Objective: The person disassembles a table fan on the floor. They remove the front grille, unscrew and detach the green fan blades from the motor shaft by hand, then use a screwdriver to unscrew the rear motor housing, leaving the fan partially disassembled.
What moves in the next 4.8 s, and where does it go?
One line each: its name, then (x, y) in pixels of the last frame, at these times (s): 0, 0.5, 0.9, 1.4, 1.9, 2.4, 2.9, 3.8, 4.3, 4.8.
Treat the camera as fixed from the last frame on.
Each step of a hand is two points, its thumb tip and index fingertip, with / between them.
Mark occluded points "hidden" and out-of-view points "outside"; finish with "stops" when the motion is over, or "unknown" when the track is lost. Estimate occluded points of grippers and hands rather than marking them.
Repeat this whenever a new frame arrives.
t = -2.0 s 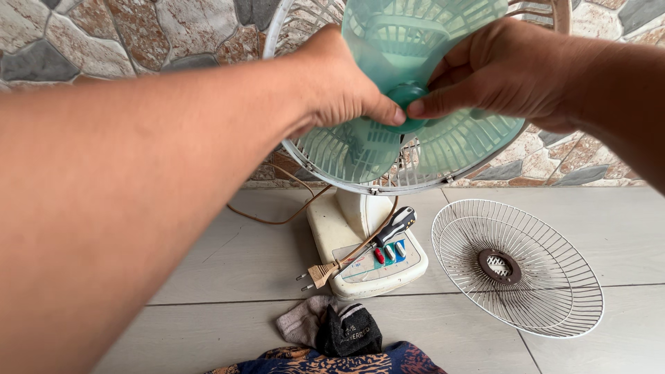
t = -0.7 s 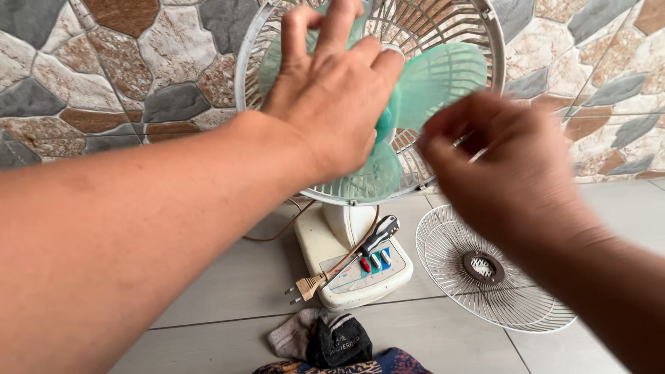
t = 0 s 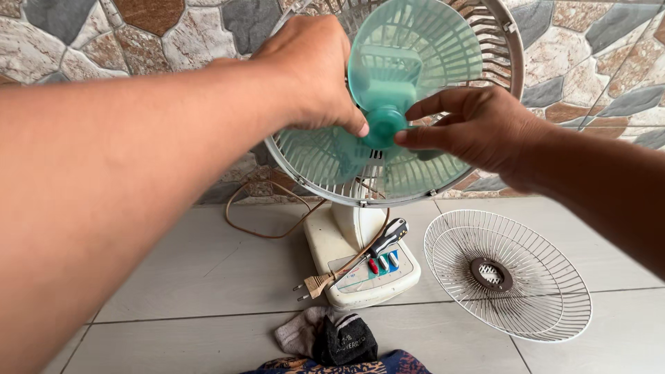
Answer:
green translucent fan blade: (384, 127) (386, 126) (394, 125) (394, 125) (393, 125) (387, 126) (399, 128) (379, 124) (381, 127) (388, 127)
left hand: (358, 135)/(335, 92) (371, 150)/(369, 90) (377, 145)/(354, 61) (378, 143)/(360, 84) (386, 139)/(366, 80) (335, 127)/(323, 113) (393, 111)/(404, 72) (351, 142)/(350, 107) (358, 151)/(335, 128) (374, 155)/(370, 86)
right hand: (394, 142)/(406, 120) (393, 141)/(410, 126) (395, 143)/(383, 117) (397, 146)/(379, 118) (398, 147)/(388, 116) (453, 106)/(473, 57) (429, 174)/(436, 157) (403, 134)/(407, 121) (390, 142)/(401, 117) (391, 147)/(396, 124)

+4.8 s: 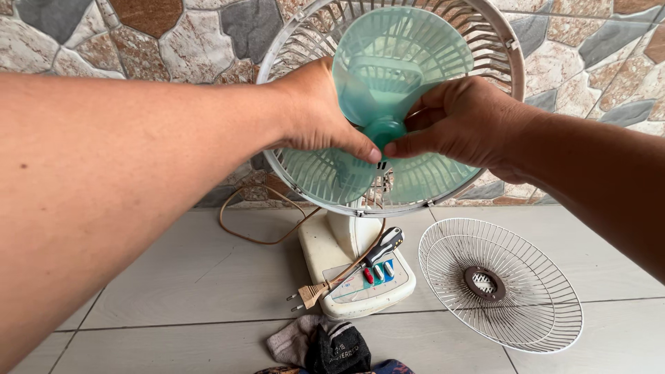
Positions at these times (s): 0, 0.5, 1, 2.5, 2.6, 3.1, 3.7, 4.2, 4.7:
left hand: (371, 164)/(368, 94) (375, 159)/(354, 92) (374, 157)/(370, 100) (380, 154)/(368, 103) (382, 155)/(371, 108) (384, 155)/(361, 103) (391, 162)/(375, 119) (385, 157)/(363, 109) (392, 160)/(376, 114)
right hand: (388, 156)/(393, 133) (386, 154)/(393, 136) (384, 153)/(392, 137) (397, 155)/(384, 138) (394, 156)/(386, 140) (398, 154)/(391, 141) (395, 157)/(405, 136) (392, 157)/(394, 145) (399, 157)/(407, 140)

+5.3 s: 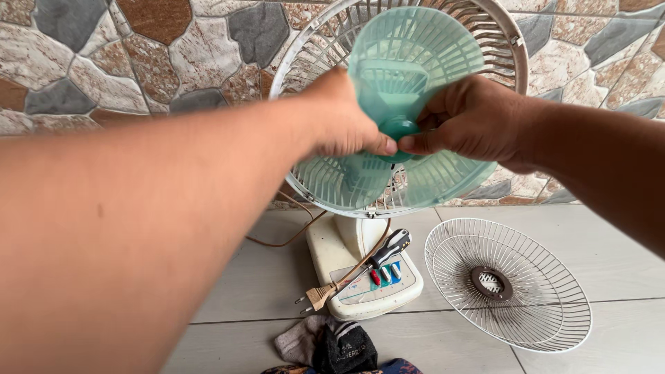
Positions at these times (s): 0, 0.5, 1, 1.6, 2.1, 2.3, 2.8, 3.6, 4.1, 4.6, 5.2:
green translucent fan blade: (400, 136) (398, 137) (393, 135) (398, 132) (399, 132) (396, 134) (385, 137) (383, 132) (382, 132) (388, 134) (389, 134)
left hand: (391, 155)/(374, 107) (396, 158)/(383, 119) (386, 136)/(356, 80) (401, 138)/(411, 5) (390, 141)/(396, 100) (390, 153)/(391, 96) (395, 157)/(357, 119) (381, 158)/(331, 109) (364, 155)/(333, 99) (384, 156)/(371, 103) (382, 154)/(369, 102)
right hand: (402, 153)/(391, 136) (405, 155)/(409, 127) (404, 153)/(415, 129) (412, 147)/(419, 110) (398, 142)/(436, 75) (408, 144)/(458, 59) (425, 170)/(461, 152) (391, 140)/(412, 137) (388, 139)/(402, 129) (395, 141)/(403, 135) (394, 148)/(397, 132)

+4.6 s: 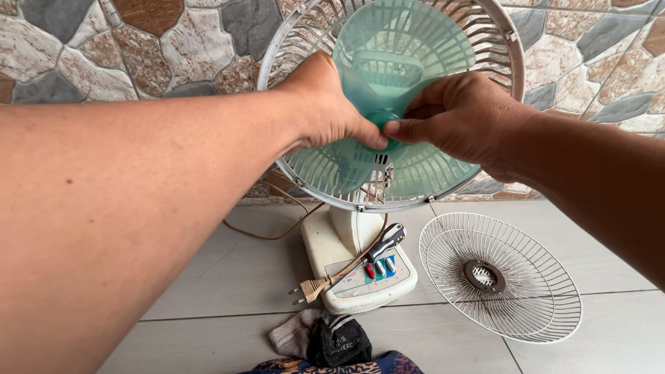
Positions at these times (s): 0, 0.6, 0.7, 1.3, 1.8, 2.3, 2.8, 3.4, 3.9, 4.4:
green translucent fan blade: (382, 128) (383, 127) (382, 127) (393, 131) (394, 127) (393, 127) (397, 126) (394, 131) (394, 130) (387, 128)
left hand: (379, 149)/(365, 96) (377, 148)/(363, 95) (378, 148)/(368, 93) (398, 152)/(372, 109) (385, 143)/(351, 82) (387, 132)/(378, 104) (390, 131)/(372, 81) (370, 117)/(352, 103) (344, 142)/(289, 57) (346, 125)/(343, 104)
right hand: (390, 135)/(398, 129) (388, 141)/(391, 125) (388, 141)/(393, 126) (401, 143)/(397, 117) (395, 139)/(411, 125) (401, 136)/(415, 124) (403, 137)/(413, 119) (464, 130)/(529, 113) (398, 132)/(405, 141) (393, 131)/(399, 123)

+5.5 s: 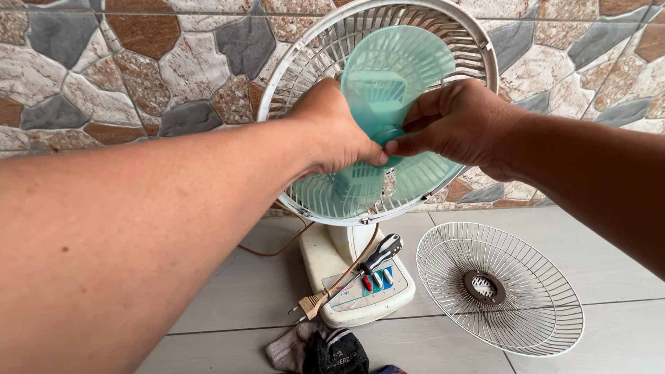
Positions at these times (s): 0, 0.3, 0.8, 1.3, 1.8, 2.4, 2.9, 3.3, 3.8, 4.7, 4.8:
left hand: (384, 165)/(345, 107) (381, 162)/(345, 105) (372, 161)/(359, 114) (378, 166)/(369, 125) (378, 167)/(369, 126) (378, 168)/(370, 130) (373, 162)/(360, 122) (373, 161)/(353, 108) (379, 167)/(356, 119) (361, 161)/(352, 112) (362, 159)/(347, 99)
right hand: (392, 156)/(395, 136) (388, 156)/(390, 134) (383, 152)/(392, 141) (386, 157)/(392, 138) (385, 156)/(398, 138) (382, 159)/(394, 139) (384, 153)/(395, 147) (383, 151)/(394, 140) (382, 157)/(393, 133) (372, 150)/(377, 147) (372, 149)/(380, 145)

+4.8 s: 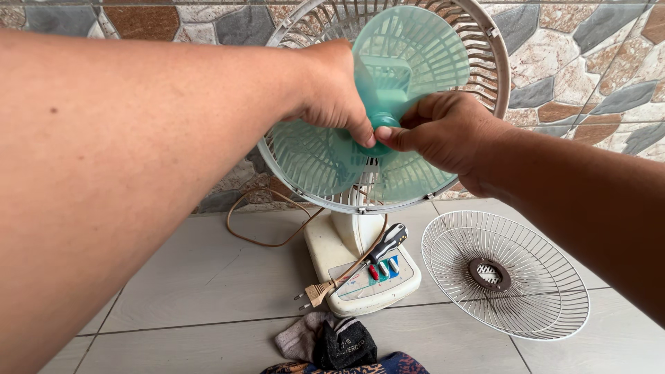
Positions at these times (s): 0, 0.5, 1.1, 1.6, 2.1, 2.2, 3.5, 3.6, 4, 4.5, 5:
green translucent fan blade: (380, 134) (386, 130) (390, 127) (392, 127) (391, 127) (391, 126) (388, 140) (390, 139) (392, 139) (396, 148) (458, 151)
left hand: (366, 148)/(350, 88) (379, 152)/(364, 106) (381, 146)/(356, 86) (394, 149)/(364, 108) (389, 145)/(367, 100) (390, 145)/(372, 99) (381, 154)/(361, 104) (384, 154)/(367, 108) (380, 152)/(355, 102) (388, 161)/(366, 109) (427, 141)/(398, 104)
right hand: (376, 138)/(384, 134) (388, 139)/(395, 121) (392, 137)/(397, 117) (404, 135)/(400, 109) (398, 135)/(399, 116) (397, 136)/(398, 117) (396, 145)/(396, 129) (399, 147)/(400, 128) (396, 147)/(394, 130) (401, 151)/(403, 139) (473, 148)/(472, 151)

